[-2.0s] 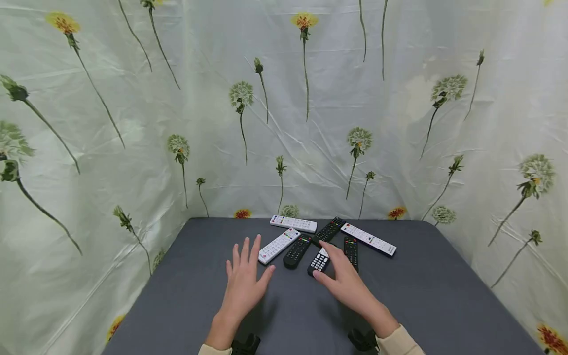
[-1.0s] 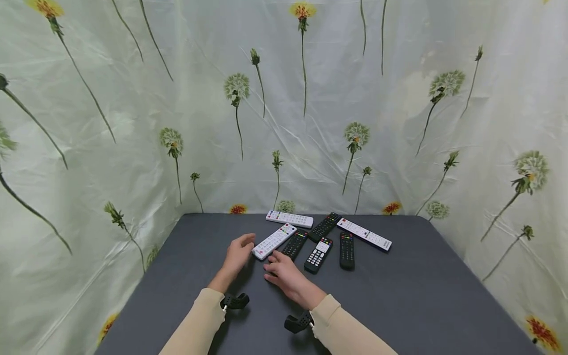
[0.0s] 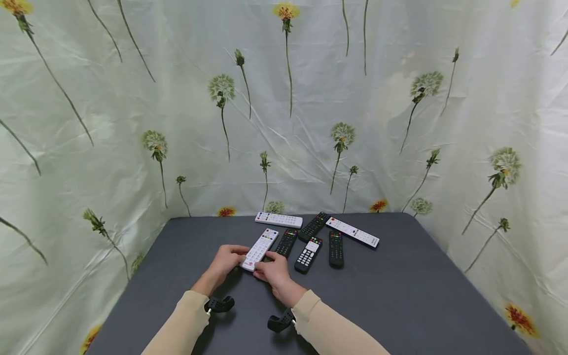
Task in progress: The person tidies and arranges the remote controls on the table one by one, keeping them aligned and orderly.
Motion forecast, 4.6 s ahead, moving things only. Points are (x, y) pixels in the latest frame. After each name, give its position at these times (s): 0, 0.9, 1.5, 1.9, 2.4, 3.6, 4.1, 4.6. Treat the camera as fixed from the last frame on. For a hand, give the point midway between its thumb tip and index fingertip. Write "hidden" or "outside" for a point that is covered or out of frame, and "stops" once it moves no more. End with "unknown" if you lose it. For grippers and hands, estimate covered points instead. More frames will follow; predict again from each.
long white remote control: (260, 249) (256, 249) (234, 258) (221, 264) (219, 270) (217, 272) stops
left hand: (245, 256) (243, 261) (224, 263) (211, 266) (207, 271) (205, 275) stops
right hand: (258, 261) (257, 262) (237, 268) (224, 274) (220, 280) (218, 282) stops

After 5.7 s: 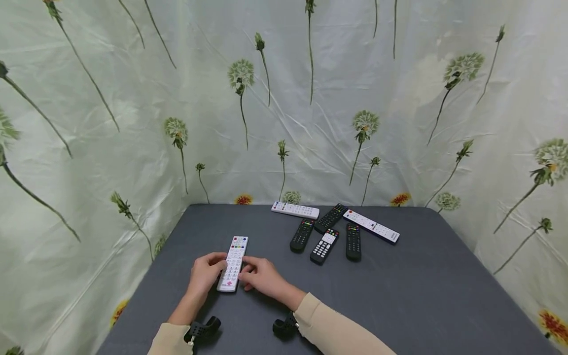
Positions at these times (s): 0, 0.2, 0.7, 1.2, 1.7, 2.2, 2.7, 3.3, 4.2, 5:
left hand: (221, 261) (222, 258) (236, 237) (266, 219) (276, 218) (288, 219) (292, 218) (293, 219) (286, 222) (280, 222)
right hand: (236, 268) (239, 265) (263, 241) (295, 212) (310, 207) (310, 212) (307, 213) (308, 220) (297, 219) (292, 222)

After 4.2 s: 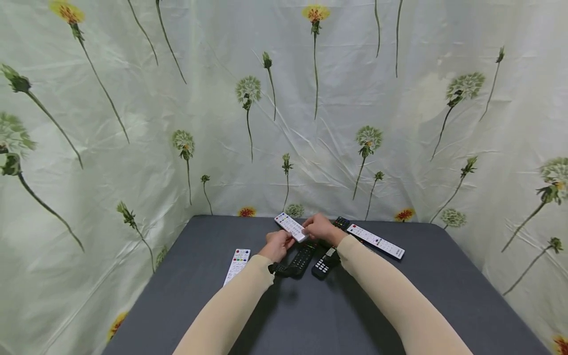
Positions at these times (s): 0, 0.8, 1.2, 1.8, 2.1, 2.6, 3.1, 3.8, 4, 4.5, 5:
white remote control: (292, 227) (290, 226) (285, 228) (275, 235) (270, 241) (268, 255) (267, 266) (265, 276) (265, 278) stops
left hand: (289, 234) (283, 234) (279, 236) (265, 241) (259, 245) (255, 258) (256, 269) (255, 273) (254, 270) stops
right hand: (300, 231) (295, 234) (290, 235) (280, 240) (274, 246) (270, 262) (269, 274) (269, 284) (268, 286) stops

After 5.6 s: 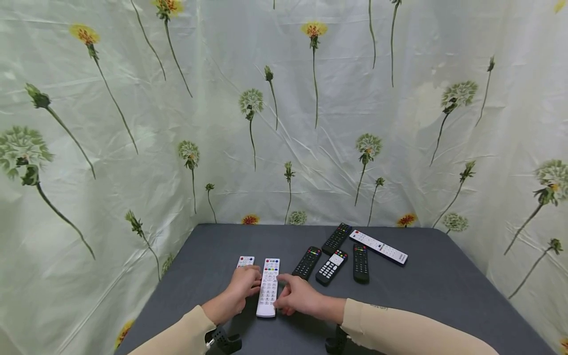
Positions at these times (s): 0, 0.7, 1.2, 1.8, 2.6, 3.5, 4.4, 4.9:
black remote control: (306, 264) (306, 264) (307, 264) (306, 263) (305, 264) (302, 263) (299, 286) (297, 289)
black remote with white buttons: (331, 267) (331, 267) (331, 267) (340, 253) stops
left hand: (256, 274) (273, 260) (294, 259) (294, 260) (296, 266) (291, 262) (290, 284) (289, 283)
right hand: (272, 295) (288, 277) (302, 273) (311, 262) (309, 268) (305, 266) (302, 286) (300, 288)

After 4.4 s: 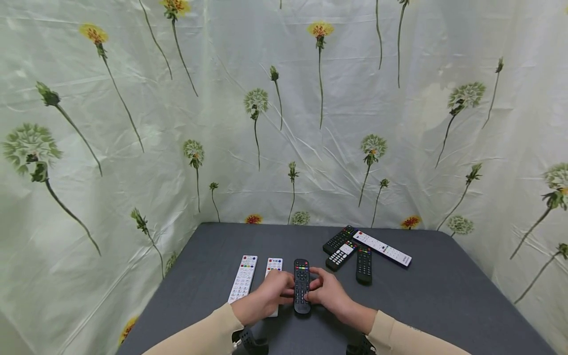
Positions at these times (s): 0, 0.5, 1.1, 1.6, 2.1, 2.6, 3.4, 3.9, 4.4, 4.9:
left hand: (293, 284) (292, 283) (292, 285) (291, 285) (291, 276) (306, 256) (321, 257) (330, 260) (334, 264) (334, 265)
right hand: (305, 286) (302, 288) (303, 290) (304, 291) (308, 284) (325, 267) (344, 260) (345, 262) stops

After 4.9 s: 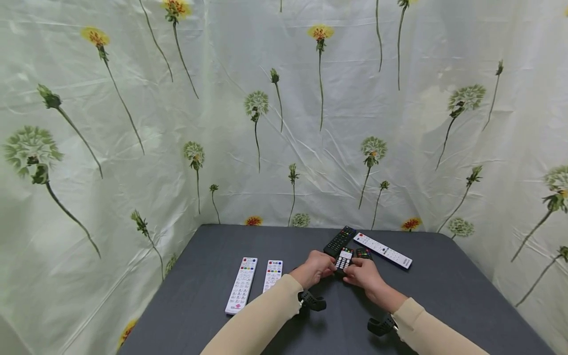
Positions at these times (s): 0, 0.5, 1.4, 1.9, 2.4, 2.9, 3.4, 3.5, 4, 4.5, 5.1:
black remote with white buttons: (343, 261) (344, 261) (332, 271) (325, 285) (325, 289) stops
left hand: (335, 268) (335, 270) (324, 273) (314, 274) (310, 272) (309, 273) (311, 275) (312, 275) (313, 274) (325, 259) (346, 259)
right hand: (347, 268) (347, 269) (337, 278) (332, 291) (331, 296) (331, 297) (332, 297) (332, 296) (333, 290) (343, 273) (366, 262)

